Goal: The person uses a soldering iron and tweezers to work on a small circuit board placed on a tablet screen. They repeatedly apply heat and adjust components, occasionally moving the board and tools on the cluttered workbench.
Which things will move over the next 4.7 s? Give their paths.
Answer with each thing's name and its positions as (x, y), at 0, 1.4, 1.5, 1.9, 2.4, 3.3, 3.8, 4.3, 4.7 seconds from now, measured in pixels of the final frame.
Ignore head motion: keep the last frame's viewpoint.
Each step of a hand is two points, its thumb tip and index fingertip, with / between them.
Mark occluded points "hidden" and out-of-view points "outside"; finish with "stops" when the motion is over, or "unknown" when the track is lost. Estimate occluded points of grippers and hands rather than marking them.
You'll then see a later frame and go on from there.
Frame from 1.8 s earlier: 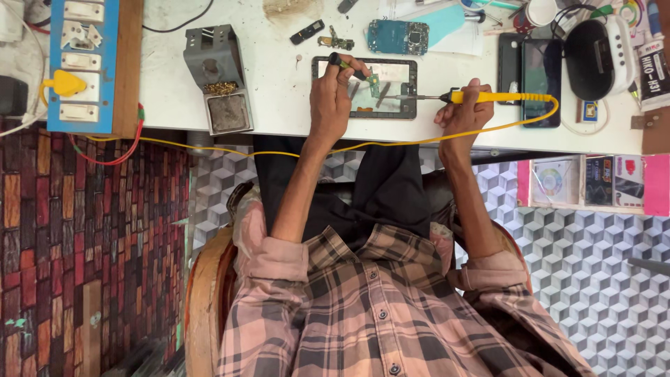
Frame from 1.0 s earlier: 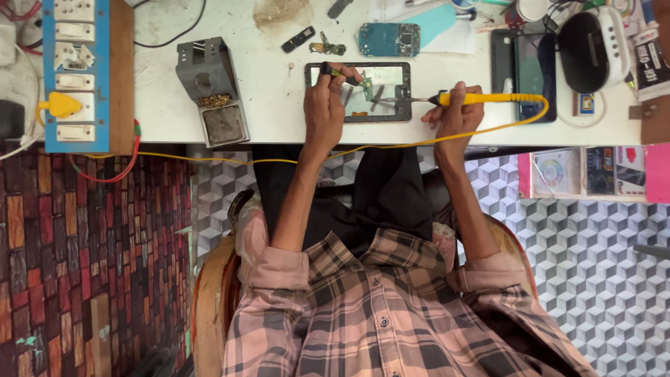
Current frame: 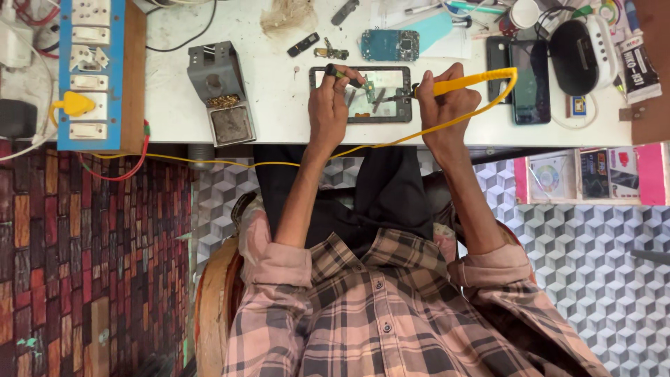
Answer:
yellow soldering iron: (442, 88) (441, 75) (441, 94) (491, 114) (491, 116) (497, 116) (488, 122) (476, 123) (462, 123)
right hand: (424, 71)/(434, 87) (420, 61)/(430, 80) (424, 83)/(432, 89) (473, 109)/(491, 106) (477, 110)/(486, 102) (482, 112)/(493, 100) (476, 112)/(485, 101) (461, 111)/(478, 103) (448, 119)/(461, 104)

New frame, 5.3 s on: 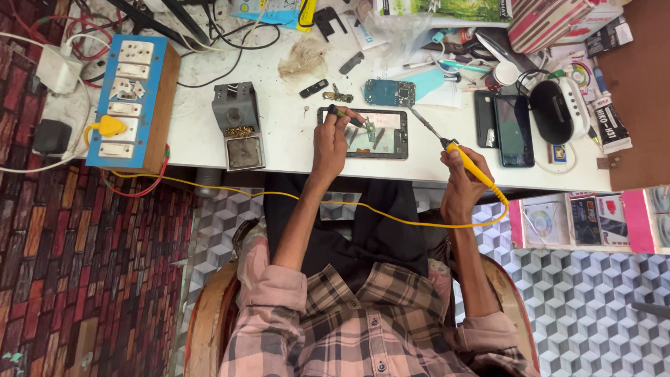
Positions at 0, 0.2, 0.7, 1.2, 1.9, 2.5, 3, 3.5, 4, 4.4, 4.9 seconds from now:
yellow soldering iron: (463, 159) (461, 160) (460, 158) (455, 160) (467, 154) (460, 165) (458, 159) (450, 154) (460, 141) (467, 141) (460, 144)
right hand: (455, 151)/(459, 146) (456, 152)/(454, 146) (459, 152)/(453, 140) (445, 155)/(445, 144) (455, 147)/(461, 137) (456, 155)/(450, 148) (446, 150)/(448, 142) (448, 152)/(438, 141) (457, 137)/(451, 132) (472, 137)/(457, 130) (465, 130)/(457, 141)

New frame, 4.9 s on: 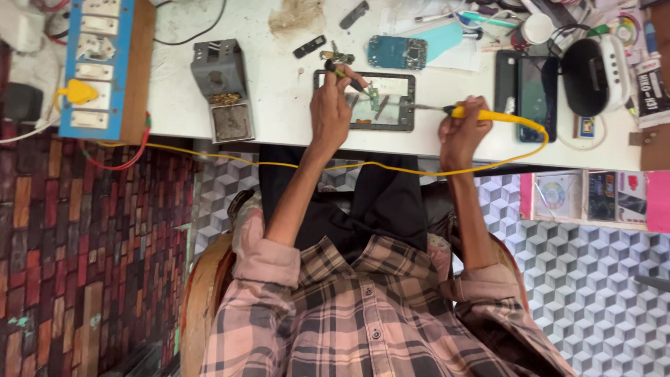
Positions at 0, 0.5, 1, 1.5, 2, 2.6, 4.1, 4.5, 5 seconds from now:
yellow soldering iron: (471, 113) (464, 111) (464, 115) (462, 115) (460, 120) (459, 120) (460, 119) (452, 120) (424, 106)
right hand: (478, 97)/(467, 108) (462, 96)/(452, 110) (460, 100)/(453, 113) (459, 99)/(450, 111) (457, 103)/(451, 117) (459, 101)/(451, 116) (457, 103)/(449, 116) (445, 101)/(442, 114) (407, 93)/(417, 113)

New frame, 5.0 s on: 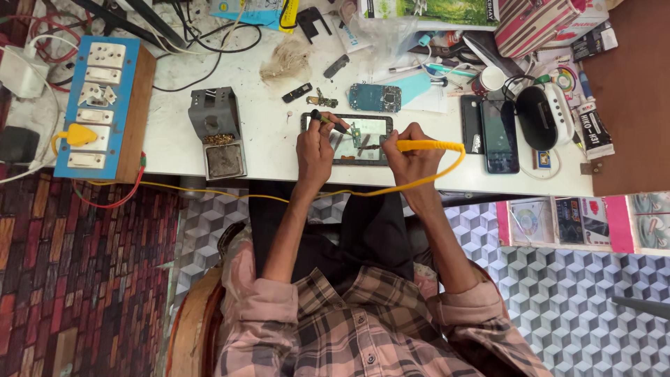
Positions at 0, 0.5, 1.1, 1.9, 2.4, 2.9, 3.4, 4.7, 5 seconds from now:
yellow soldering iron: (406, 145) (406, 146) (400, 142) (407, 130) (411, 134) (408, 133) (396, 127) (409, 134) (410, 135)
right hand: (390, 133)/(400, 150) (387, 134)/(400, 150) (382, 127)/(400, 148) (381, 124)/(405, 139) (385, 127)/(404, 141) (382, 124)/(404, 142) (371, 120)/(391, 133) (385, 123)/(406, 144) (385, 123)/(404, 144)

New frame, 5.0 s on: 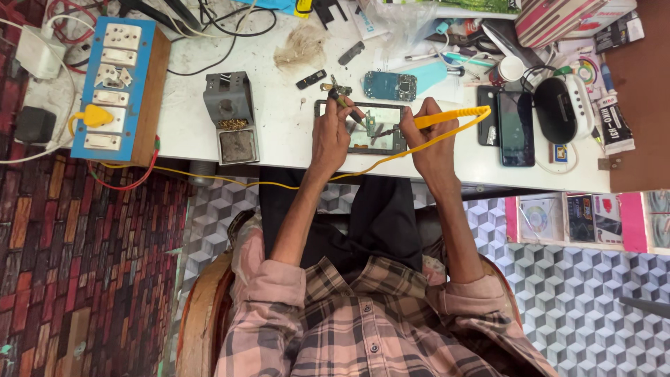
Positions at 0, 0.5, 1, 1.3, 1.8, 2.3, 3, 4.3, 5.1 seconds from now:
yellow soldering iron: (427, 121) (419, 134) (416, 132) (418, 134) (425, 150) (433, 146) (463, 147) (465, 152) (456, 140)
right hand: (402, 109)/(420, 130) (393, 121)/(413, 138) (391, 121)/(410, 136) (390, 123)/(410, 139) (399, 134)/(414, 149) (406, 132)/(419, 149) (456, 144)/(455, 133) (468, 140)/(456, 144) (455, 128)/(445, 137)

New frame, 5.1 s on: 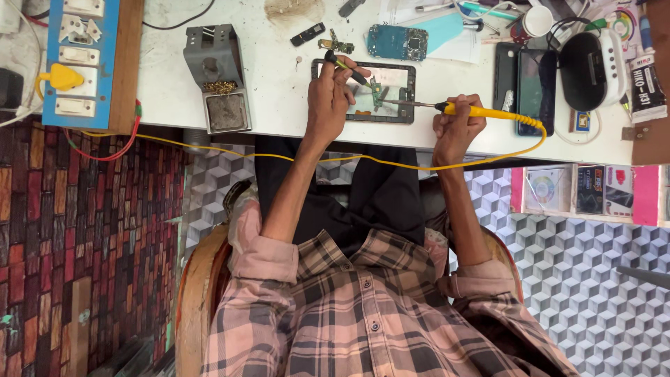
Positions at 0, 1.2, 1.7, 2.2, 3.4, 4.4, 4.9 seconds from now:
yellow soldering iron: (465, 110) (464, 110) (464, 109) (462, 113) (479, 114) (478, 113) (485, 119)
left hand: (340, 71)/(353, 64) (343, 63)/(352, 59) (346, 64)/(354, 61) (351, 76)/(361, 66) (352, 77)/(361, 80) (353, 69)/(360, 64) (358, 66)/(364, 63)
right hand: (464, 96)/(453, 106) (462, 96)/(450, 104) (460, 94)/(450, 107) (458, 97)/(448, 108) (478, 100)/(468, 103) (479, 101)/(463, 101) (495, 109)/(472, 108)

